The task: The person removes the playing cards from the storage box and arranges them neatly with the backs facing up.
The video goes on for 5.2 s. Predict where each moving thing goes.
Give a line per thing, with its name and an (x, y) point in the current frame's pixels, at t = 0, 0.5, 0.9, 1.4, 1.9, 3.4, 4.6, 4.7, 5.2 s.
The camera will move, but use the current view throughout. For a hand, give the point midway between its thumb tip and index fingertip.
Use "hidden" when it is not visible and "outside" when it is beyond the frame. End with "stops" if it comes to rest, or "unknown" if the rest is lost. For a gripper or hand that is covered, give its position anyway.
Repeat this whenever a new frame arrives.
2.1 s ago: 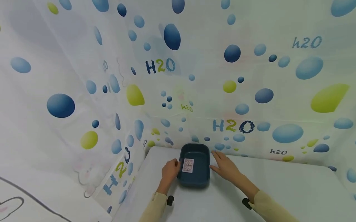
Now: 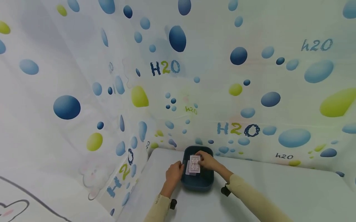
red-backed playing card: (195, 164) (206, 164) (214, 166) (224, 170) (223, 172) stops
right hand: (193, 159) (204, 159) (212, 160) (221, 165) (218, 168) (204, 159) (188, 165) (189, 165) (189, 162)

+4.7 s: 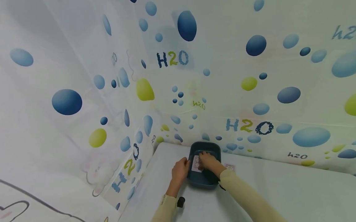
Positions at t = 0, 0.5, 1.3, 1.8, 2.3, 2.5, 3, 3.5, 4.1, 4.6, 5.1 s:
red-backed playing card: (197, 163) (197, 161) (201, 162) (209, 164) (220, 165) (223, 166) (236, 170) (243, 173) stops
right hand: (195, 162) (195, 159) (198, 158) (206, 158) (216, 160) (220, 161) (233, 165) (238, 168) (239, 170) (240, 170) (236, 162)

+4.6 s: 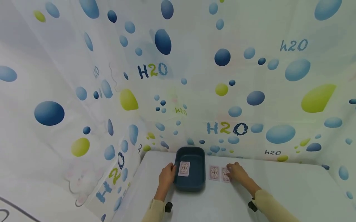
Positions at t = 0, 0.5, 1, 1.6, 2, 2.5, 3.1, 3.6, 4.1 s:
right hand: (223, 170) (219, 163) (204, 160) (190, 161) (181, 164) (180, 166) (182, 165) (183, 161) (185, 162)

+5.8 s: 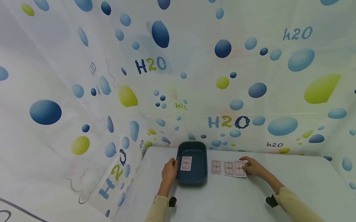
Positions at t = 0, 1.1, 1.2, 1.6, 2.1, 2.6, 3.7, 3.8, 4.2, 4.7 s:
right hand: (236, 164) (238, 163) (236, 161) (223, 157) (209, 155) (190, 156) (183, 161) (183, 160) (184, 156) (189, 155)

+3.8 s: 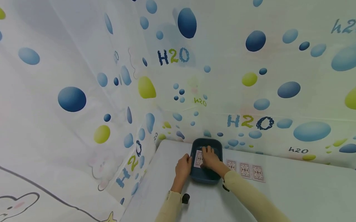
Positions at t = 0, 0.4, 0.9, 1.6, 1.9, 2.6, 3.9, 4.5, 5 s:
red-backed playing card: (199, 159) (201, 157) (207, 157) (236, 164) (250, 166) (276, 175) (274, 177) stops
right hand: (197, 158) (198, 154) (204, 153) (230, 158) (244, 160) (268, 168) (248, 159) (221, 150) (206, 151)

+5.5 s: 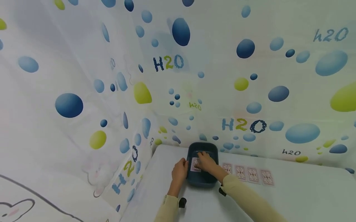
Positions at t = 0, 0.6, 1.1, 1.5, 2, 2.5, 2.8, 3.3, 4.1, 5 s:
red-backed playing card: (196, 164) (195, 164) (196, 162) (198, 161) (208, 164) (222, 165) (230, 166) (244, 168) (267, 175) (285, 179)
right hand: (192, 159) (193, 163) (194, 160) (196, 158) (206, 160) (219, 160) (227, 161) (241, 163) (263, 170) (279, 172)

